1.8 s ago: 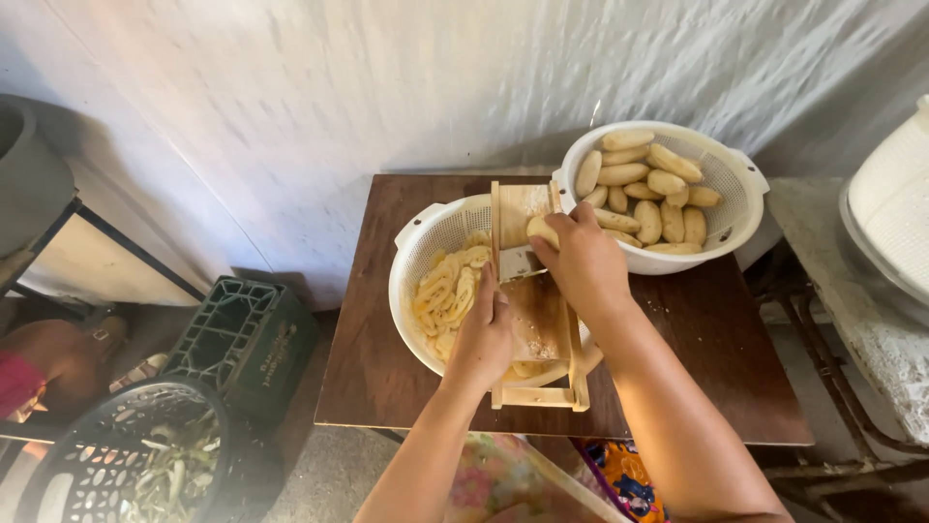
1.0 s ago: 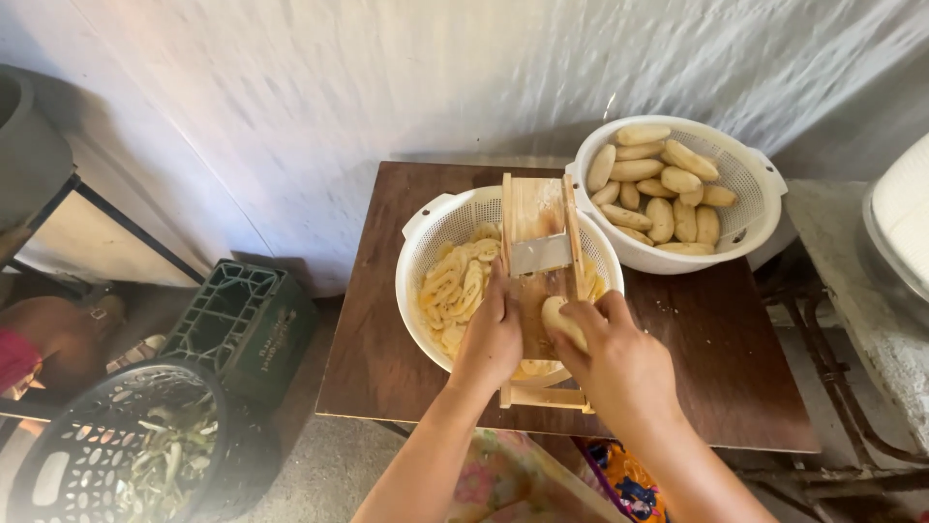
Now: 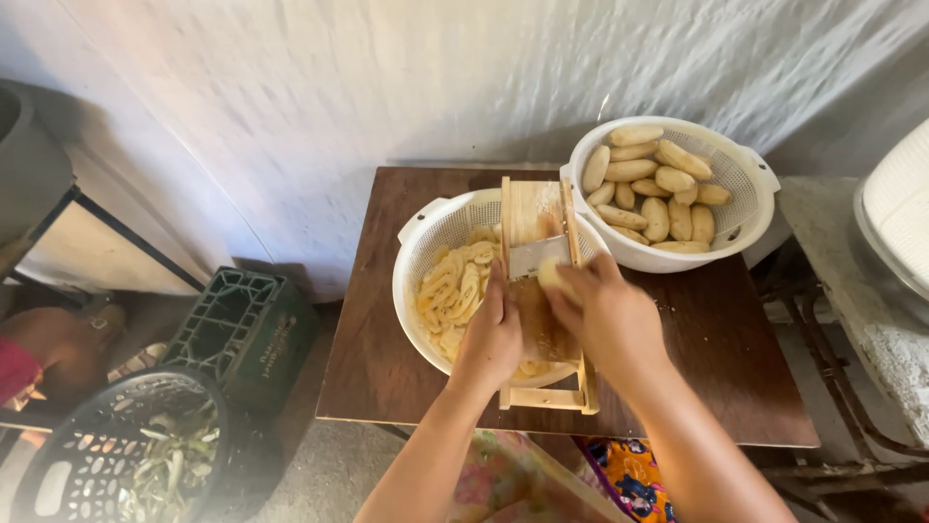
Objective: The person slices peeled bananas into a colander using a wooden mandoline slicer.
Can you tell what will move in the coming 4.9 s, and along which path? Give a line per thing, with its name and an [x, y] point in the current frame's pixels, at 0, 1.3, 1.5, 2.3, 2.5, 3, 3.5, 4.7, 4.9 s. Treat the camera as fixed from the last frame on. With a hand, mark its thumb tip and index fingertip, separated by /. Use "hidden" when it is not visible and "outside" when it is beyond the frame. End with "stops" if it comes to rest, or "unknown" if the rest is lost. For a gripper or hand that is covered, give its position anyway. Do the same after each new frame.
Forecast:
peeled banana: [555, 276] [559, 316] [550, 238] [556, 319] [548, 249] [554, 269] [556, 303] [555, 260] [551, 252]
right hand: [555, 295]/[561, 274] [561, 334]/[566, 311] [544, 247]/[552, 234] [561, 344]/[560, 316] [544, 261]/[551, 248] [555, 287]/[564, 273] [565, 320]/[568, 301] [556, 272]/[563, 266] [550, 262]/[556, 253]

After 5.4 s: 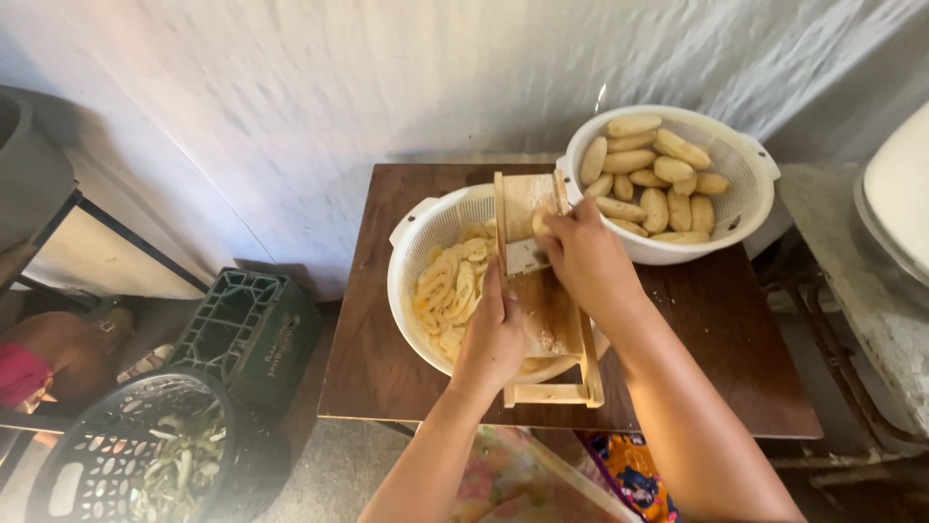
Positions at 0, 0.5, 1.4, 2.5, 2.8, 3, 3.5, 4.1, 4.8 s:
wooden mandoline slicer: [541, 288] [541, 285] [547, 280] [547, 285] [544, 290] [543, 281] [546, 286] [538, 287] [454, 248]
peeled banana: [543, 224] [554, 220] [573, 291] [569, 306] [560, 228] [561, 294] [573, 259] [567, 222] [496, 179]
left hand: [511, 292]/[488, 256] [512, 292]/[490, 257] [518, 294]/[497, 254] [519, 291]/[496, 253] [519, 287]/[492, 249] [518, 291]/[491, 253] [516, 288]/[493, 254] [509, 281]/[493, 244] [409, 247]/[409, 213]
right hand: [543, 232]/[545, 219] [545, 224]/[546, 212] [563, 311]/[564, 294] [571, 333]/[564, 300] [551, 239]/[545, 216] [564, 316]/[555, 287] [562, 272]/[557, 248] [549, 234]/[548, 211] [537, 278]/[530, 261]

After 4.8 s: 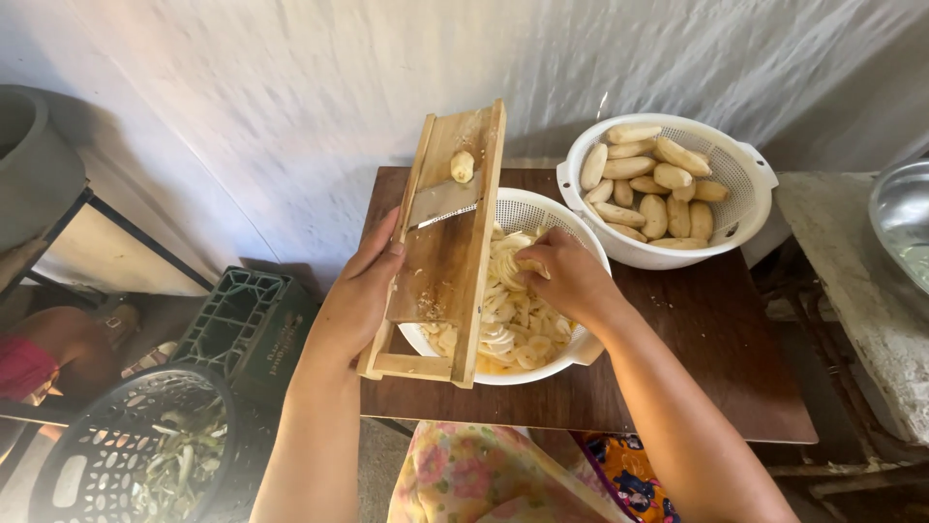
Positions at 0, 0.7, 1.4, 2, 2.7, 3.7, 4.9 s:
wooden mandoline slicer: [443, 247] [440, 252] [458, 261] [468, 263] [459, 260] [460, 261] [469, 267]
left hand: [398, 245]/[399, 213] [395, 252]/[396, 220] [416, 260]/[416, 230] [428, 259]/[429, 227] [422, 257]/[424, 230] [424, 261]/[426, 233] [431, 265]/[433, 236]
right hand: [527, 278]/[521, 261] [562, 257]/[561, 250] [525, 287]/[505, 263] [539, 286]/[539, 275] [538, 301]/[540, 286] [547, 317]/[545, 306] [571, 272]/[570, 267]

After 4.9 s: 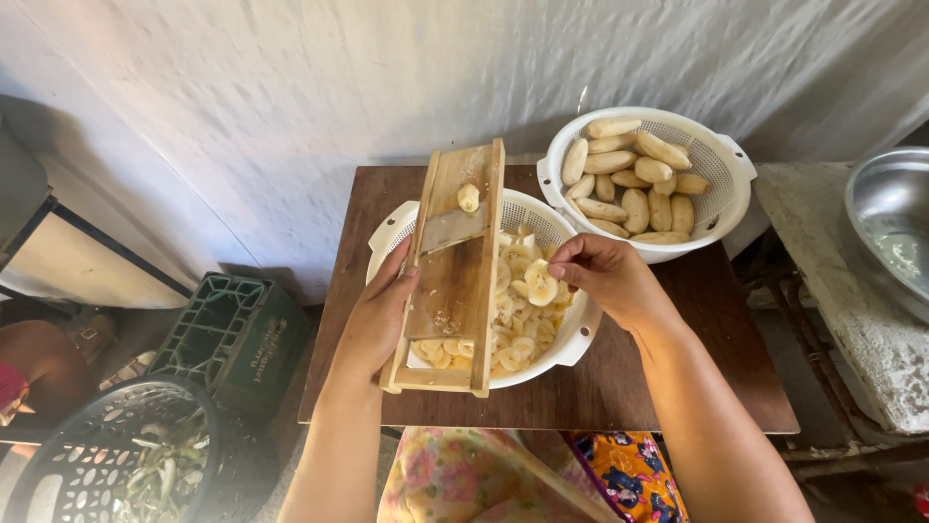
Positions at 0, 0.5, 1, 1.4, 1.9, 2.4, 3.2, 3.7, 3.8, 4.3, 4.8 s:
wooden mandoline slicer: [451, 269] [475, 286] [479, 282] [482, 284] [483, 288] [487, 287] [485, 286] [480, 280] [480, 279] [484, 285] [484, 287]
peeled banana: [467, 198] [487, 222] [478, 283] [492, 224] [489, 275] [491, 240] [495, 247] [487, 255] [491, 241] [486, 272] [488, 246]
left hand: [413, 269]/[414, 239] [441, 285]/[436, 252] [450, 291]/[438, 259] stops
right hand: [554, 270]/[553, 266] [498, 235]/[487, 208] [491, 300]/[484, 273] [500, 234]/[494, 213] [494, 290]/[492, 268] [495, 252]/[491, 231] [496, 255]/[498, 231] [492, 266]/[491, 244] [492, 250]/[493, 229] [492, 279]/[489, 263] [491, 254]/[492, 234]

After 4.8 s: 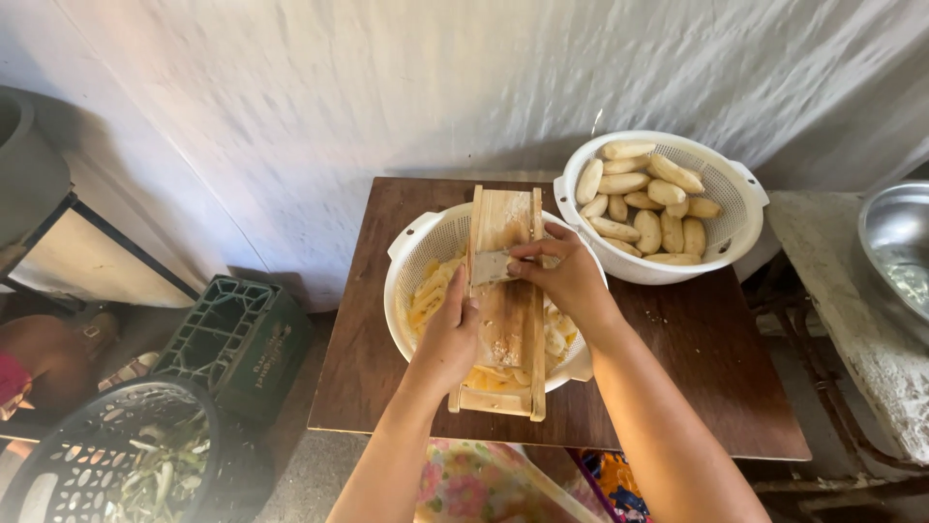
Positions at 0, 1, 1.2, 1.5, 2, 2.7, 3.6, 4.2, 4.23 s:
wooden mandoline slicer: [504, 301] [504, 303] [503, 306] [504, 303] [508, 305] [496, 310] [429, 268] [443, 271] [444, 271]
peeled banana: [512, 261] [511, 297] [512, 279] [519, 258] [520, 272] hidden hidden hidden hidden
left hand: [475, 298]/[459, 264] [474, 303]/[463, 272] [475, 303]/[462, 269] [472, 304]/[461, 271] [481, 295]/[467, 258] [466, 306]/[461, 274] [387, 274]/[400, 242] [401, 277]/[412, 247] [401, 277]/[412, 247]
right hand: [512, 269]/[514, 249] [515, 307]/[515, 292] [513, 287]/[516, 274] [519, 259]/[523, 247] [521, 277]/[526, 269] [539, 181]/[545, 181] [529, 306]/[526, 281] [545, 292]/[544, 282] [545, 290]/[546, 280]

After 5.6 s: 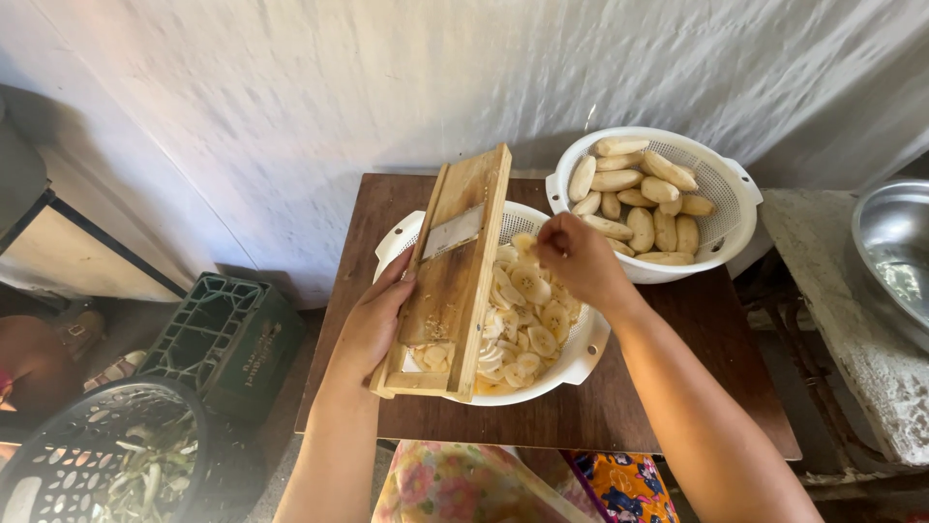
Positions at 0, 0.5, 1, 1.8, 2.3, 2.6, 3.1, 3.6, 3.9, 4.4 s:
wooden mandoline slicer: [449, 275] [446, 275] [461, 278] [477, 297] [485, 297] [491, 296] [491, 298] [488, 295] [485, 289] [484, 288]
peeled banana: [608, 228] [608, 228] [603, 217] [596, 201] [497, 296] [495, 256] [490, 230] [475, 233] [476, 322] [471, 318]
left hand: [409, 278]/[417, 249] [406, 280]/[415, 251] [422, 281]/[430, 251] [447, 300]/[438, 265] [455, 308]/[433, 266] [460, 308]/[439, 269] [463, 307]/[437, 265] [455, 302]/[439, 270] [452, 297]/[442, 258] [448, 296]/[439, 259]
right hand: [534, 248]/[541, 242] [511, 290]/[508, 276] [573, 224]/[563, 226] [606, 199]/[587, 194] [506, 312]/[504, 287] [500, 262]/[500, 239] [489, 232]/[491, 212] [478, 242]/[483, 225] [487, 339]/[482, 312] [479, 329]/[473, 299]

